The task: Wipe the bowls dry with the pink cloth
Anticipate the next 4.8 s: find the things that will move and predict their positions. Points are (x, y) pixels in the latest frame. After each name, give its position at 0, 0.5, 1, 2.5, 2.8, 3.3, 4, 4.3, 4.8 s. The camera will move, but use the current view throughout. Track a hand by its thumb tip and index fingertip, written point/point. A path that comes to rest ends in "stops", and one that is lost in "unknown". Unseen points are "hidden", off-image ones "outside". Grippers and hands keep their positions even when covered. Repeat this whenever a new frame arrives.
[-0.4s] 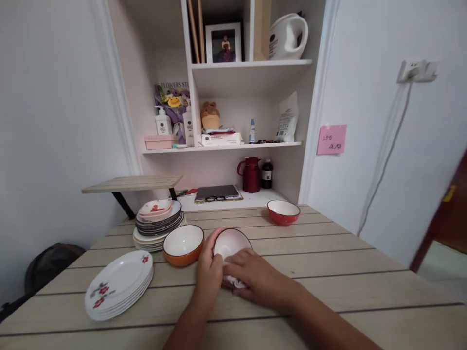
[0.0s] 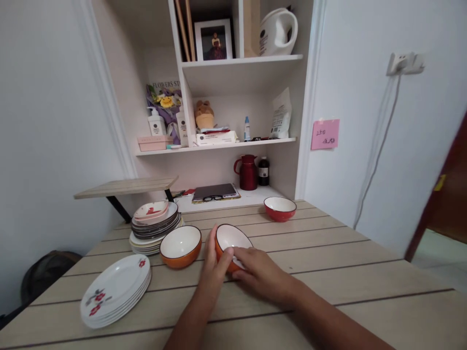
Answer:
pale pink cloth: (237, 261) (230, 262) (233, 264) (233, 267) (231, 263) (233, 257) (230, 266) (229, 273) (231, 272)
left hand: (224, 244)/(216, 226) (214, 245)/(213, 228) (220, 244)/(217, 228) (220, 240)/(214, 226) (220, 246)/(215, 227) (218, 241)/(210, 226) (217, 241)/(213, 227) (219, 253)/(213, 230) (217, 244)/(210, 227)
right hand: (236, 276)/(225, 264) (243, 286)/(228, 266) (233, 299)/(226, 268) (230, 289)/(224, 275) (225, 281)/(220, 271) (233, 277)/(223, 267) (234, 289)/(224, 277) (225, 295)/(223, 284) (236, 292)/(224, 283)

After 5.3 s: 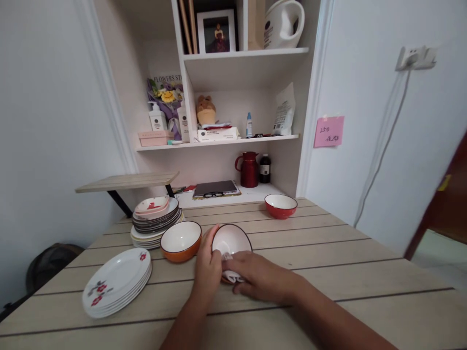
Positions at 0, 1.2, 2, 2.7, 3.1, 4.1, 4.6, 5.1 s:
left hand: (218, 250)/(219, 225) (225, 243)/(217, 222) (222, 252)/(225, 225) (222, 241)/(218, 224) (218, 240)/(214, 224) (224, 245)/(220, 225) stops
right hand: (237, 293)/(220, 277) (237, 277)/(226, 272) (245, 281)/(231, 275) (232, 288)/(228, 272) (235, 285)/(226, 276) (226, 287)/(218, 270) (227, 287)/(224, 275) (232, 272)/(229, 281)

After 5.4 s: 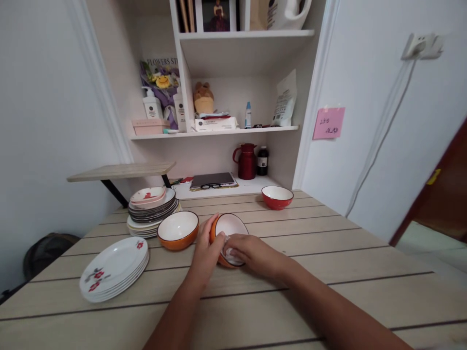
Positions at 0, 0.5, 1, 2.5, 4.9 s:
right hand: (228, 252)/(228, 260) (228, 288)/(226, 269) (226, 258)/(221, 254) (230, 259)/(222, 248) (237, 268)/(225, 257)

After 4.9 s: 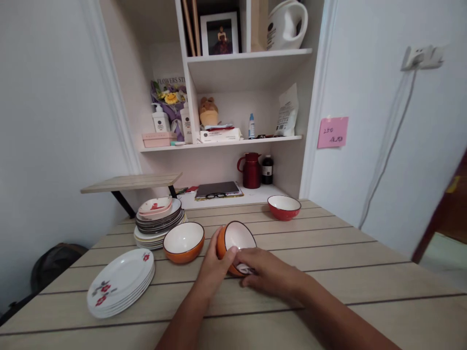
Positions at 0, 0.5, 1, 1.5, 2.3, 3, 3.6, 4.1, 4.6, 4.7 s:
pale pink cloth: (243, 266) (234, 253) (237, 256) (232, 252) (234, 250) (231, 269) (230, 256) (239, 258) (232, 253) (231, 253)
right hand: (245, 284)/(232, 271) (238, 271)/(233, 269) (238, 270)/(231, 269) (238, 269)/(232, 268) (237, 271)/(229, 263) (237, 287)/(223, 277) (238, 269)/(224, 263) (236, 271)/(222, 260) (240, 273)/(230, 269) (239, 274)/(230, 269)

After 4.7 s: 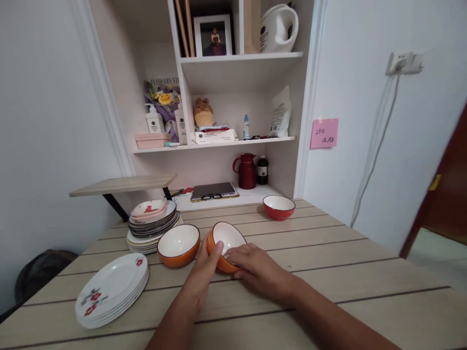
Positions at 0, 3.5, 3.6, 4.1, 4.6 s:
pale pink cloth: (227, 255) (235, 259) (236, 258) (229, 253) (229, 257)
left hand: (221, 239)/(217, 229) (229, 245)/(218, 230) (229, 245)/(219, 230) (222, 240)/(215, 227) (223, 241)/(214, 228)
right hand: (235, 276)/(226, 271) (243, 276)/(228, 269) (247, 268)/(233, 267) (229, 271)/(222, 261) (241, 270)/(228, 264)

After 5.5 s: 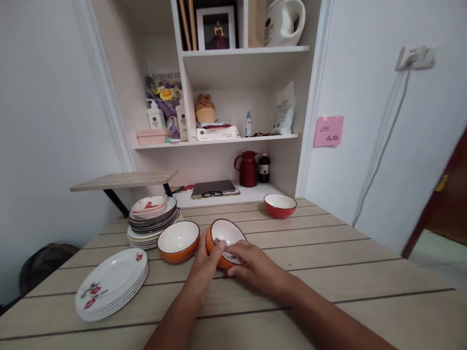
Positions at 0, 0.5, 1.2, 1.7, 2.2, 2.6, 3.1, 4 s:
right hand: (227, 275)/(219, 260) (231, 274)/(226, 269) (234, 281)/(227, 264) (224, 268)/(226, 266) (247, 271)/(230, 263) (221, 277)/(220, 265) (241, 274)/(227, 266) (232, 270)/(221, 258)

